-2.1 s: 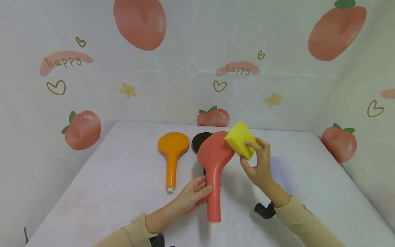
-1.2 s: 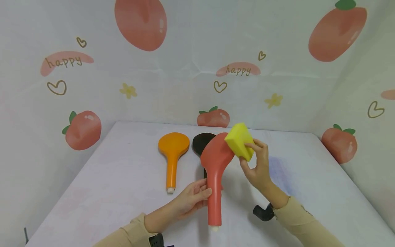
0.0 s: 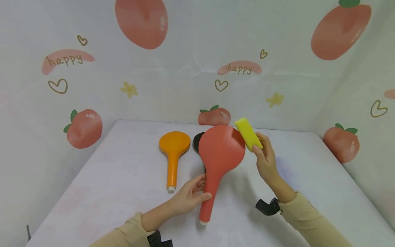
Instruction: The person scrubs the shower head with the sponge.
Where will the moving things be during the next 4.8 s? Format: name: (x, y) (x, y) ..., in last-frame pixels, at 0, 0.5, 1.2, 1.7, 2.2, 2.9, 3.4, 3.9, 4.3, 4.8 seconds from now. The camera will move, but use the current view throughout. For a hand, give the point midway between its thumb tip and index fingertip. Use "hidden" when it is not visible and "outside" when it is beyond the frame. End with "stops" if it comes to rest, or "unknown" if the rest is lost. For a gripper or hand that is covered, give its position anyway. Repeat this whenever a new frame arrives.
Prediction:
coral red shower head: (216, 166) (214, 164) (213, 163) (215, 163) (216, 164) (216, 165) (214, 167) (229, 144) (226, 149) (209, 162)
yellow sponge: (248, 134) (249, 134) (250, 132) (245, 128) (238, 128) (227, 137) (221, 141) (209, 155) (207, 160) (226, 154)
left hand: (211, 185) (208, 182) (206, 180) (202, 182) (202, 182) (202, 182) (203, 182) (206, 183) (207, 184) (205, 175)
right hand: (253, 141) (255, 139) (257, 133) (253, 130) (243, 132) (229, 145) (221, 153) (209, 167) (207, 173) (228, 169)

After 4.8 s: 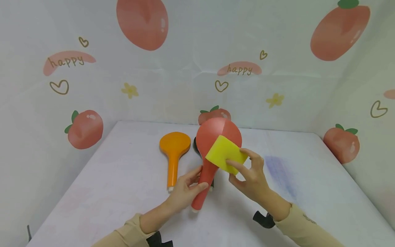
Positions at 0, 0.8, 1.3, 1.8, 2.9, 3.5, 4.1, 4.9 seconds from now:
coral red shower head: (209, 162) (211, 163) (212, 171) (216, 178) (216, 170) (213, 175) (213, 166) (207, 157)
yellow sponge: (226, 154) (234, 150) (221, 153) (212, 158) (220, 147) (219, 158) (232, 145) (222, 164)
left hand: (205, 175) (211, 183) (214, 189) (216, 191) (215, 190) (214, 187) (213, 186) (210, 181)
right hand: (228, 169) (234, 163) (222, 168) (214, 172) (220, 158) (221, 169) (232, 157) (222, 178)

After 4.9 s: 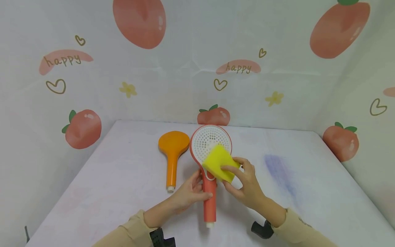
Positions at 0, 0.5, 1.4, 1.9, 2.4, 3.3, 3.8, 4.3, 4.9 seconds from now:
coral red shower head: (206, 156) (207, 152) (205, 152) (203, 153) (205, 159) (202, 162) stops
yellow sponge: (221, 163) (217, 170) (215, 170) (218, 161) (210, 179) (205, 200) (217, 170) (214, 197) (208, 188)
left hand: (209, 180) (209, 176) (199, 160) (198, 157) (195, 156) (192, 156) stops
right hand: (221, 177) (218, 183) (217, 182) (217, 173) (211, 189) (209, 209) (220, 183) (219, 206) (211, 200)

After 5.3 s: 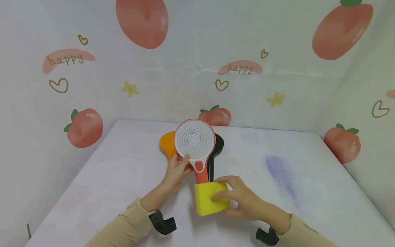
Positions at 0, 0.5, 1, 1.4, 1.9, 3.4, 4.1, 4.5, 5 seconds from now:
coral red shower head: (198, 160) (201, 160) (196, 158) (198, 158) (202, 161) (205, 161) (204, 159) (205, 160) (209, 158)
yellow sponge: (211, 198) (218, 165) (216, 196) (216, 185) (215, 177) (216, 184) (219, 177) (222, 165) (213, 177)
left hand: (187, 154) (191, 155) (184, 153) (187, 153) (193, 155) (204, 160) (198, 158) stops
right hand: (217, 206) (221, 177) (220, 205) (219, 195) (219, 187) (218, 192) (222, 187) (224, 176) (213, 188)

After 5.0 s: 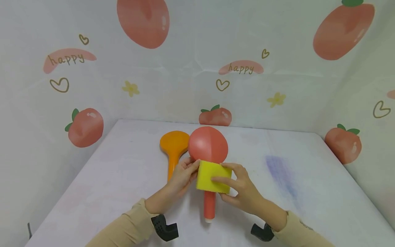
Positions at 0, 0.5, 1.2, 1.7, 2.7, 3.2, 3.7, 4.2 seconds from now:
coral red shower head: (209, 158) (206, 161) (203, 160) (205, 160) (204, 158) (198, 153) (202, 152) (196, 147)
yellow sponge: (214, 177) (211, 199) (210, 198) (223, 163) (218, 167) (216, 197) (217, 166) (216, 185)
left hand: (199, 159) (194, 155) (192, 154) (193, 155) (192, 153) (184, 147) (189, 149) (183, 143)
right hand: (214, 188) (215, 207) (215, 206) (225, 175) (220, 180) (222, 205) (218, 177) (217, 192)

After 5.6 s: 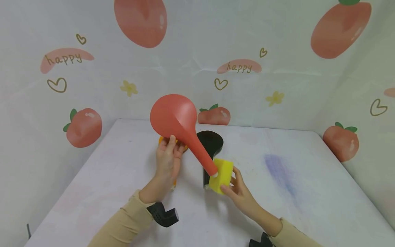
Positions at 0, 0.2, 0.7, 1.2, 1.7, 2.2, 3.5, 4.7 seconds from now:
coral red shower head: (186, 131) (187, 132) (192, 132) (193, 132) (203, 144) (220, 154) (244, 158) (245, 158)
yellow sponge: (222, 176) (223, 174) (227, 172) (227, 176) (235, 167) (254, 158) (270, 158) (275, 157)
left hand: (172, 131) (174, 133) (178, 136) (179, 134) (190, 142) (209, 149) (236, 150) (234, 153)
right hand: (222, 176) (222, 176) (224, 169) (226, 173) (234, 166) (255, 159) (273, 161) (277, 160)

